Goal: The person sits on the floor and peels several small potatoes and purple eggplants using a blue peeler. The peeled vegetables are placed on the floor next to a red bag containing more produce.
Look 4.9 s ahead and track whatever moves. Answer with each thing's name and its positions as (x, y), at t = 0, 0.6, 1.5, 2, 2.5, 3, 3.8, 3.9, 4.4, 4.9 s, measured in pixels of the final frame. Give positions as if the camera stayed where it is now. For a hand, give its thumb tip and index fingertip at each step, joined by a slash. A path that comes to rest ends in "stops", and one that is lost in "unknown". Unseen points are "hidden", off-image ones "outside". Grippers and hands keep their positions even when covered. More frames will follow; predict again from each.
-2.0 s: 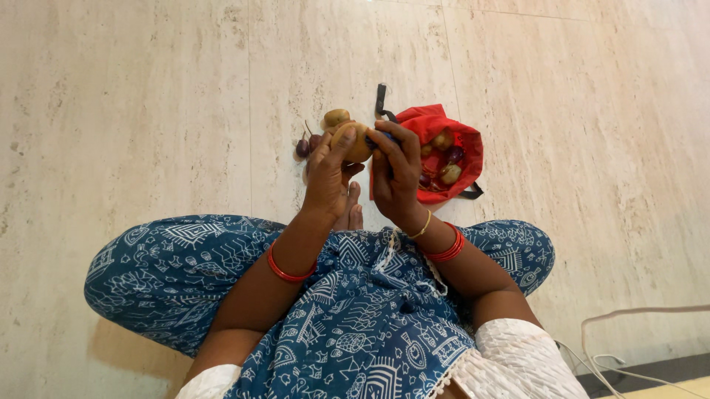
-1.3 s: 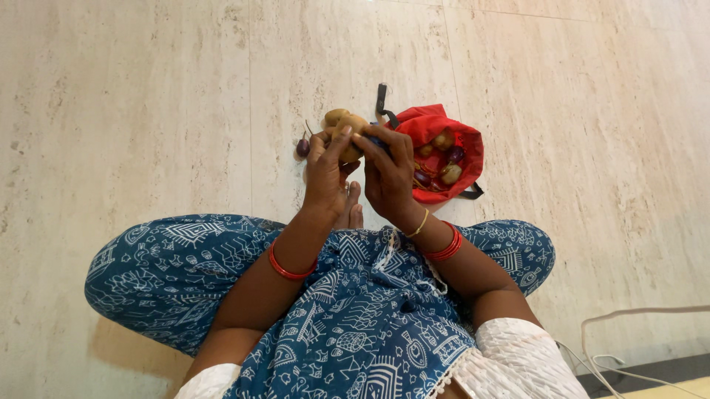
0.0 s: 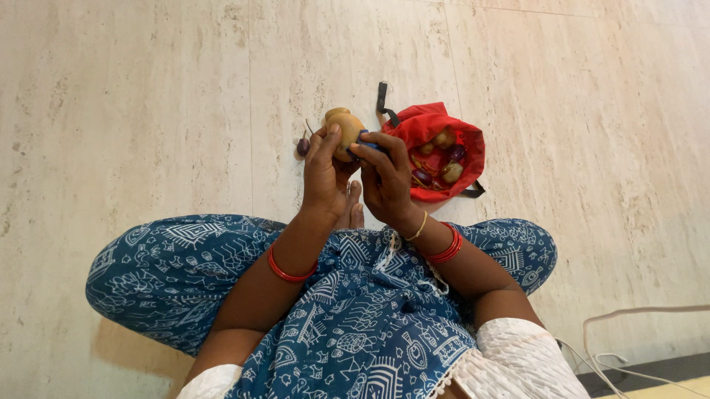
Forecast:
pale yellow potato: (345, 135) (343, 136) (345, 134) (356, 145) (347, 136) (358, 141) (342, 140) (342, 141) (349, 150) (343, 143)
blue peeler with black handle: (371, 147) (372, 146) (377, 140) (384, 133) (373, 142) (388, 149) (366, 144) (367, 144) (377, 143) (364, 144)
left hand: (331, 128)/(339, 123) (329, 129)/(338, 122) (344, 129)/(338, 118) (356, 140)/(352, 124) (330, 128)/(334, 126) (364, 143)/(350, 119) (335, 130)/(334, 127) (336, 130)/(333, 127) (343, 137)/(344, 124) (323, 135)/(334, 122)
right hand: (363, 157)/(357, 146) (360, 157)/(353, 147) (369, 150)/(361, 141) (375, 148)/(369, 128) (363, 156)/(355, 143) (378, 145)/(377, 130) (359, 155)/(354, 147) (359, 154)/(355, 148) (369, 147)/(366, 140) (360, 156)/(354, 152)

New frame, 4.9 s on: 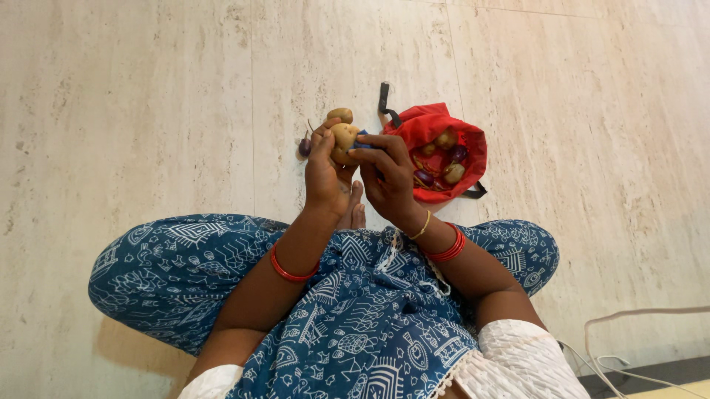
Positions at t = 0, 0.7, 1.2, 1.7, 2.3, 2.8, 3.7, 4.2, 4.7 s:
pale yellow potato: (345, 143) (348, 147) (348, 147) (346, 147) (355, 154) (347, 148) (363, 149) (371, 151) (354, 136)
blue peeler with black handle: (366, 144) (373, 144) (372, 145) (373, 145) (386, 152) (369, 148) (388, 143) (384, 137) (379, 152)
left hand: (325, 135)/(336, 121) (335, 137)/(338, 124) (338, 136)/(339, 125) (345, 139)/(341, 124) (350, 144)/(354, 129) (333, 136)/(340, 130) (351, 130)/(355, 126) (356, 131)/(367, 125) (329, 126)/(346, 125)
right hand: (362, 156)/(356, 151) (366, 153)/(359, 145) (365, 155)/(357, 147) (365, 154)/(359, 146) (376, 146)/(369, 134) (362, 157)/(358, 148) (386, 138)/(378, 128) (393, 135)/(381, 127) (373, 149)/(368, 141)

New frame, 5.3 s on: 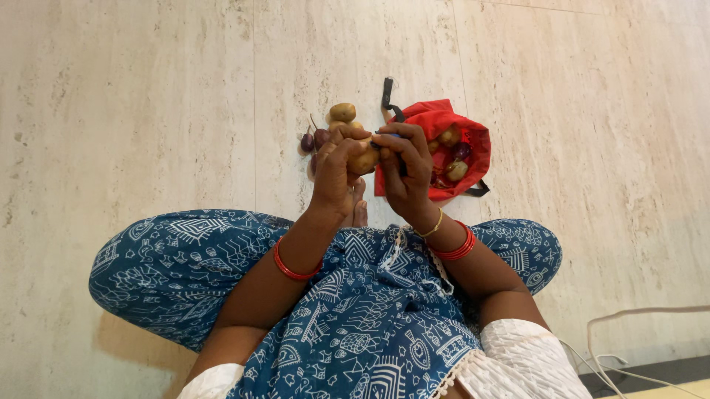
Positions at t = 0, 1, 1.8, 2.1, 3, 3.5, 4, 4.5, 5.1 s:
pale yellow potato: (363, 155) (373, 145) (352, 137) (346, 134) (360, 143) (318, 121) (357, 137) (375, 120) (372, 123)
blue peeler with black handle: (392, 142) (395, 135) (376, 140) (370, 147) (393, 140) (388, 149) (376, 155) (389, 122) (378, 130)
left hand: (359, 144)/(363, 134) (355, 147)/(365, 117) (339, 137)/(344, 114) (333, 134)/(339, 112) (357, 142)/(349, 118) (310, 120)/(300, 97) (347, 137)/(341, 118) (332, 123)/(334, 108) (325, 125)/(328, 113)
right hand: (384, 147)/(376, 138) (397, 134)/(390, 125) (365, 153)/(361, 141) (359, 161)/(352, 150) (382, 142)/(376, 131) (377, 140)/(371, 131) (358, 153)/(361, 128) (368, 125)/(377, 108) (366, 127)/(372, 109)

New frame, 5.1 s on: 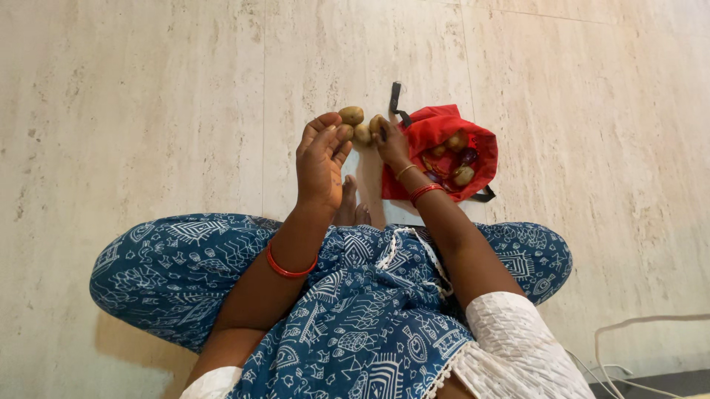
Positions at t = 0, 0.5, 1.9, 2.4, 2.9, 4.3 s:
blue peeler with black handle: (383, 133) (382, 127) (399, 128) (399, 157) (388, 153) (361, 141)
large brownish potato: hidden hidden (386, 126) (358, 149) (372, 172) (345, 152)
left hand: (329, 128)/(333, 117) (338, 131)/(341, 120) (355, 137)/(351, 123) (355, 137)/(352, 124) (378, 151)/(390, 142) (324, 128)/(343, 125)
right hand: (370, 130)/(377, 112) (375, 128)/(372, 114) (383, 144)/(384, 114) (377, 161)/(382, 119) (375, 173)/(390, 103) (360, 159)/(353, 144)

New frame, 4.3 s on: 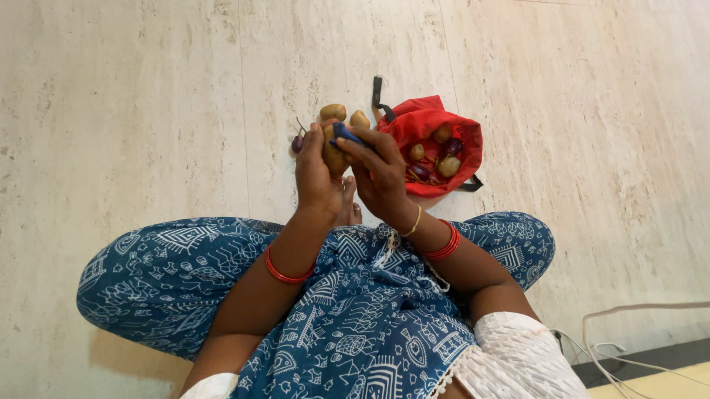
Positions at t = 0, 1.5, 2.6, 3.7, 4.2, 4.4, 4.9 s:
blue peeler with black handle: (349, 137) (349, 135) (356, 131) (350, 137) (349, 137) (335, 153) (346, 143)
large brownish potato: (334, 150) (326, 150) (342, 160) (336, 160) (333, 159) (312, 146) (323, 149)
left hand: (311, 126)/(331, 122) (302, 128)/(319, 126) (325, 130)/(339, 124) (313, 126)/(335, 125) (303, 127)/(329, 128) (270, 129)/(308, 124) (292, 118)/(322, 118)
right hand: (349, 155)/(341, 140) (350, 155)/(346, 135) (355, 151)/(349, 133) (348, 156)/(342, 139) (348, 157)/(344, 137) (334, 173)/(327, 157) (346, 161)/(340, 145)

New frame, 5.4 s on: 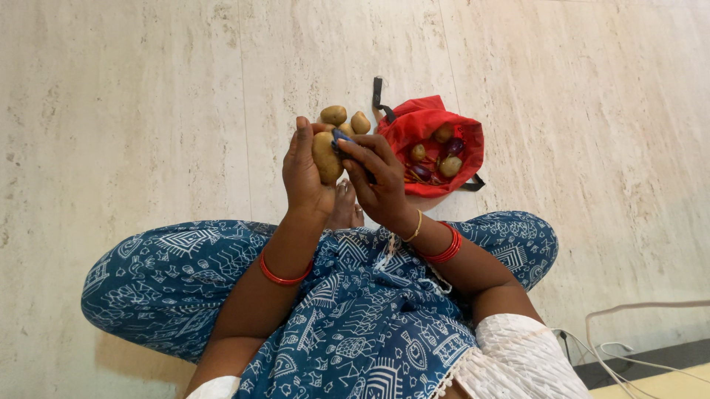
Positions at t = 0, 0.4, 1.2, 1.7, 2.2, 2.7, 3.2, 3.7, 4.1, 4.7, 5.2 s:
left hand: (297, 122)/(320, 131) (270, 130)/(308, 128) (295, 134)/(311, 129) (300, 134)/(311, 129) (315, 143)/(325, 136) (305, 138)/(317, 132) (312, 139)/(322, 132) (308, 137)/(320, 131) (307, 138)/(317, 132) (310, 139)/(316, 131) (324, 145)/(329, 135)

